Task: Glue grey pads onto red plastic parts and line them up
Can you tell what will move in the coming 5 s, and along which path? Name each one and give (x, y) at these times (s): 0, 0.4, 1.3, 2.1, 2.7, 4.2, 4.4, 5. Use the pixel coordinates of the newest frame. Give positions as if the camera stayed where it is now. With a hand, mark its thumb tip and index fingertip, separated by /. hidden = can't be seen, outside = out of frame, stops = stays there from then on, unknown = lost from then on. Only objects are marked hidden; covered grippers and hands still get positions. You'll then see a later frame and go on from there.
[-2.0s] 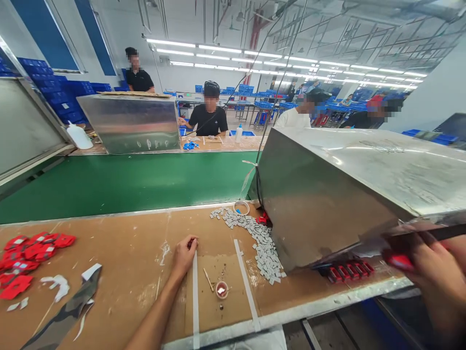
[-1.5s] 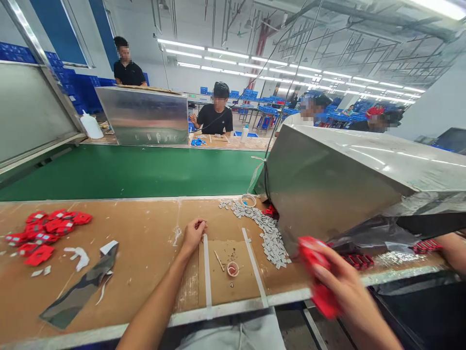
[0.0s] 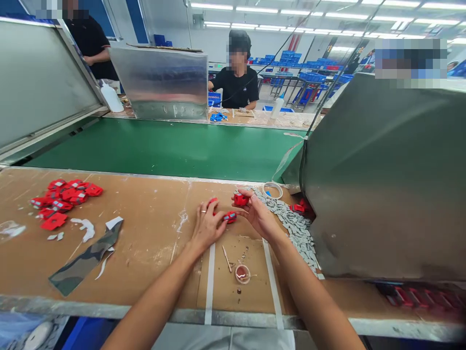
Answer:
red plastic part: (241, 200) (238, 218) (235, 229) stops
red plastic part: hidden (243, 215) (233, 215) stops
red plastic part: (230, 217) (213, 218) stops
wooden glue stick: (242, 275) (242, 275) (242, 275) (245, 274) (252, 266) (257, 262) (245, 272) (243, 271)
left hand: (224, 219)/(226, 215) (238, 234)/(236, 211) (240, 235)/(237, 225) (239, 236)/(240, 228) stops
right hand: (251, 196)/(239, 193) (255, 208)/(232, 212) (237, 236)/(235, 223) (244, 270)/(243, 280) (253, 257)/(257, 261) (260, 252)/(265, 258) (247, 267)/(248, 272) (258, 214)/(257, 214)

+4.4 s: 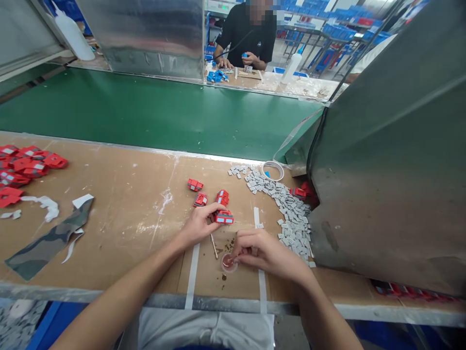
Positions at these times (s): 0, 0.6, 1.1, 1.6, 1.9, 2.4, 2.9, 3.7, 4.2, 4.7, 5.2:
small grey pad: hidden hidden (264, 198) (232, 216) (231, 220) (230, 222) (231, 221) (228, 223) (226, 217) stops
left hand: (224, 221)/(228, 215) (225, 221)/(228, 215) (224, 227)/(231, 208) (227, 229)/(229, 216) (227, 230)/(229, 218) (225, 229)/(228, 224) (221, 225)/(228, 217) (214, 221)/(229, 219) (224, 223)/(227, 216) (222, 218)/(223, 219) (223, 219)/(225, 219)
right hand: (233, 260)/(233, 265) (252, 196)/(251, 196) (267, 199)/(261, 201) (232, 216)/(232, 217) (230, 217)/(232, 223) (233, 223)/(235, 232) (234, 221)/(232, 224) (227, 222)/(227, 223) (224, 221)/(225, 211) (220, 223)/(224, 216) (222, 223)/(225, 215)

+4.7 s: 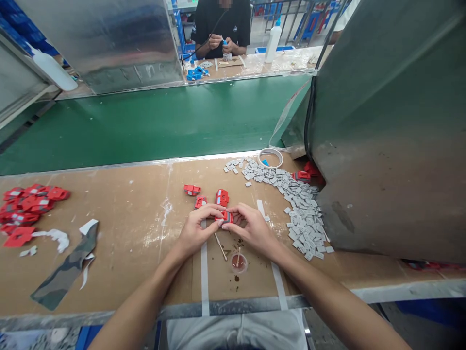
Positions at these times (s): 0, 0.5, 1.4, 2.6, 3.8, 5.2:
red plastic part: (226, 217) (228, 217) (221, 214) (405, 271) hidden hidden
red plastic part: (222, 198) (222, 198) (222, 198) (222, 196) (211, 222) (224, 218)
wooden glue stick: (239, 260) (239, 260) (239, 260) (239, 260) (237, 256) (236, 211)
left hand: (222, 220)/(224, 221) (223, 221)/(226, 220) (225, 223)/(224, 207) (223, 206)/(223, 191) (210, 207)/(214, 213) (229, 223)/(228, 216)
right hand: (221, 225)/(225, 217) (222, 225)/(226, 216) (224, 221)/(225, 212) (424, 279)/(418, 283) (234, 251)/(233, 249) (237, 210)/(240, 216)

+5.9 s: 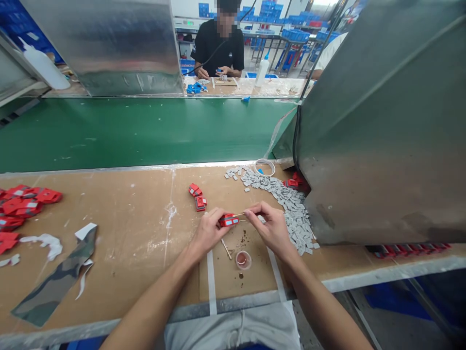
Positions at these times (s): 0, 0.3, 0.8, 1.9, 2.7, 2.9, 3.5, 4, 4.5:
red plastic part: (229, 221) (229, 220) (227, 220) (233, 223) (231, 224) (232, 225) (234, 227) stops
wooden glue stick: (241, 215) (249, 260) stops
small grey pad: hidden hidden (273, 192) (242, 216) (237, 219) (237, 220) (238, 223) (239, 224) hidden
right hand: (249, 212)/(250, 218) (254, 258)/(257, 264) (276, 195)/(275, 194) (242, 217)/(240, 214) (238, 218)/(239, 220) (239, 220)/(241, 224) (239, 223)/(240, 227) (241, 221)/(245, 231) (238, 224)/(239, 228)

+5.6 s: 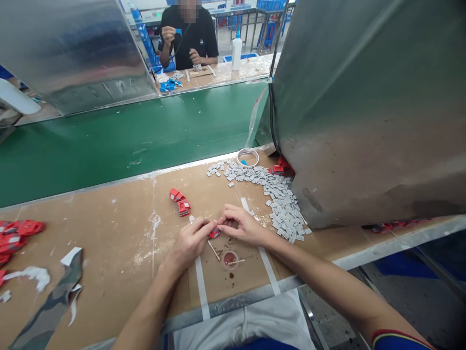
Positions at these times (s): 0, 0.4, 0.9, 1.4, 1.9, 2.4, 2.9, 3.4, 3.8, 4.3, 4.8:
red plastic part: (213, 232) (211, 217) (214, 218) (216, 217) (216, 218) (216, 217) (206, 215) (207, 224) (208, 218) (208, 220) (208, 223)
left hand: (207, 228)/(217, 224) (214, 225)/(212, 220) (215, 222)/(212, 225) (213, 223)/(212, 224) (214, 224)/(212, 226) (211, 224)/(210, 229) (213, 223)/(211, 208) (215, 228)/(219, 215) (212, 224)/(215, 212) (211, 227)/(217, 216) (211, 229)/(219, 218)
right hand: (217, 227)/(218, 226) (215, 223)/(215, 215) (216, 223)/(212, 216) (216, 223)/(212, 217) (217, 225)/(212, 217) (217, 226)/(212, 216) (216, 218)/(213, 210) (220, 221)/(222, 229) (217, 222)/(213, 220) (219, 224)/(216, 227) (221, 224)/(223, 234)

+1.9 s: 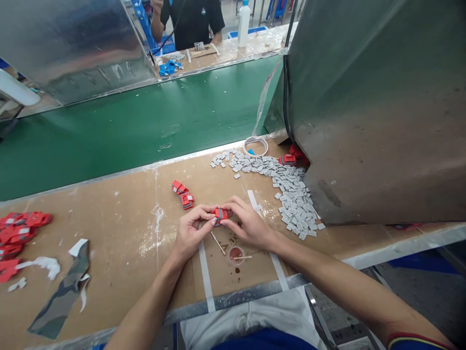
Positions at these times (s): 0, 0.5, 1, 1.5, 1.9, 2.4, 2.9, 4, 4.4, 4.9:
red plastic part: (221, 215) (220, 214) (209, 211) (211, 220) (212, 215) (212, 217) (212, 220) (209, 223) (213, 225) (464, 285)
left hand: (218, 219)/(216, 221) (216, 219)/(214, 223) (217, 217)/(215, 202) (220, 223)/(224, 209) (216, 219)/(220, 206) (216, 222)/(222, 211) (216, 224)/(224, 213) (220, 226)/(221, 212) (211, 220)/(212, 209) (194, 204)/(193, 199)
right hand: (221, 220)/(217, 211) (221, 221)/(217, 210) (221, 213)/(217, 204) (225, 216)/(227, 224) (222, 217)/(217, 215) (224, 219)/(221, 222) (226, 219)/(228, 229) (221, 220)/(223, 223) (221, 218)/(226, 224) (413, 260)/(404, 264)

